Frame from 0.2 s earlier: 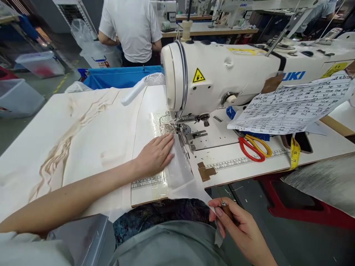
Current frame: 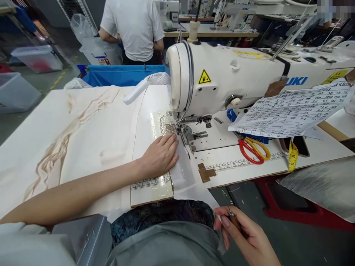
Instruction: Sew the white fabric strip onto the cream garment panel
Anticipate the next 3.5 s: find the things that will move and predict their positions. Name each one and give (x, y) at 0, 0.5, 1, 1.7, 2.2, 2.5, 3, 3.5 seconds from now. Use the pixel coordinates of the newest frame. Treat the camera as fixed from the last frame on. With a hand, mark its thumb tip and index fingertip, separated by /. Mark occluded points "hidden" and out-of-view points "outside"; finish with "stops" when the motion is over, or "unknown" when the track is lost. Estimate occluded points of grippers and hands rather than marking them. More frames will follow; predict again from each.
sheer white fabric piece: (187, 179) (189, 176) (187, 174) (187, 166) (186, 155) (187, 156) (188, 157) (185, 170)
wooden-handled awl: (234, 219) (230, 213) (226, 210) (228, 212) (224, 198) (220, 193) (211, 178) (204, 189)
left hand: (179, 156)/(178, 142) (181, 152)/(180, 137) (181, 149)/(180, 136) (181, 154)/(183, 143) (181, 153)/(183, 143) (181, 153)/(183, 143) (181, 152)/(182, 142) (176, 146)/(180, 139)
right hand: (222, 215)/(213, 214) (219, 211)/(211, 211) (215, 208)/(208, 206) (218, 208)/(210, 206) (215, 197)/(208, 197) (210, 192)/(204, 189) (205, 178)/(198, 174) (194, 187)/(188, 185)

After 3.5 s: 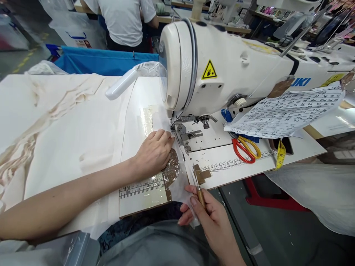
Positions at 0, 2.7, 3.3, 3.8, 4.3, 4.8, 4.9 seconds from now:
sheer white fabric piece: (180, 174) (179, 152) (171, 148) (172, 146) (172, 143) (172, 144) (173, 146)
wooden-handled awl: (200, 194) hidden (183, 150) (182, 147) (183, 147) (184, 149) (187, 159)
left hand: (170, 148)/(174, 139) (174, 134)/(172, 134) (171, 132)/(170, 135) (171, 133)/(169, 134) (171, 131)/(168, 134) (174, 137)/(173, 137) (171, 140)/(174, 139)
right hand: (191, 194)/(183, 189) (195, 178)/(189, 172) (186, 154)/(180, 148) (185, 152)/(180, 148) (186, 152)/(181, 147) (186, 154)/(183, 148) (190, 164)/(185, 159)

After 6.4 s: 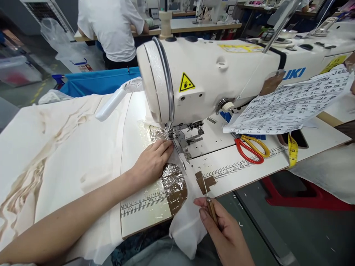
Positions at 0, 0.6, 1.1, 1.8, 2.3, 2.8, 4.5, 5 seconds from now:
sheer white fabric piece: (189, 211) (188, 198) (184, 189) (176, 181) (166, 185) (172, 165) (169, 160) (173, 158)
wooden-handled awl: (210, 205) (201, 187) (191, 174) (183, 167) (170, 177) (191, 166) hidden hidden
left hand: (162, 155)/(174, 146) (165, 149)/(175, 146) (166, 150)/(175, 149) (165, 150)/(173, 145) (169, 149)/(171, 149) (166, 140)/(168, 144) unknown
right hand: (201, 208)/(193, 203) (201, 188)/(191, 180) (197, 179)/(186, 172) (189, 172)/(180, 166) (172, 181)/(161, 172) (190, 169)/(186, 159) (179, 165)/(180, 160) (180, 165)/(180, 159)

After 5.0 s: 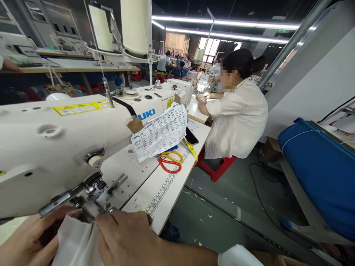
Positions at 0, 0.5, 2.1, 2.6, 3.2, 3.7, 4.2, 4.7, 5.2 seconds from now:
sheer white fabric piece: (79, 242) (73, 254) (75, 236) (77, 242) (79, 249) (78, 252) (80, 256) (76, 253) outside
wooden-handled awl: hidden hidden hidden hidden hidden (96, 223) (98, 230) (95, 226) (109, 251)

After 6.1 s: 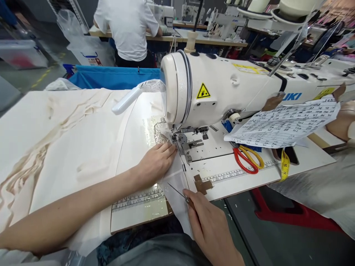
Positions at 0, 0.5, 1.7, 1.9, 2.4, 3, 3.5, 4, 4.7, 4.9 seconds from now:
sheer white fabric piece: (177, 187) (177, 183) (180, 179) (180, 175) (175, 166) (177, 168) (168, 141) (165, 137) (162, 130) (162, 128)
wooden-handled awl: (187, 200) (188, 191) (188, 178) (187, 176) (181, 166) (187, 179) (208, 174) (208, 175) (205, 173) (192, 174)
left hand: (167, 158)/(176, 151) (170, 155)/(176, 146) (175, 163)/(179, 149) (175, 163)/(179, 150) (169, 154)/(175, 145) (177, 164)/(178, 152) (177, 164)/(179, 152) (177, 165)/(179, 153) (176, 161)/(177, 148) (173, 157)/(176, 147)
right hand: (195, 203)/(183, 191) (194, 195)/(183, 184) (193, 183)/(185, 173) (192, 181)/(183, 172) (186, 173)/(179, 165) (189, 180)/(182, 174) (203, 175)/(198, 171) (204, 175)/(199, 171) (202, 175)/(202, 165) (190, 175)/(185, 170)

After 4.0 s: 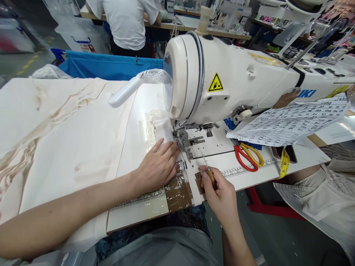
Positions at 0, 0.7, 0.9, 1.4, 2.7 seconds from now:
sheer white fabric piece: (165, 133) (162, 126) (162, 124) (162, 124) (157, 114)
wooden-handled awl: (210, 173) (207, 171) (194, 173) (178, 162) (203, 175)
left hand: (178, 163)/(180, 150) (176, 158)/(177, 144) (173, 154)/(176, 143) (172, 153)/(176, 143) (156, 105)/(155, 101)
right hand: (206, 173)/(200, 169) (204, 173)/(203, 163) (192, 173)/(187, 168) (179, 165)/(174, 158) (201, 172)/(191, 163)

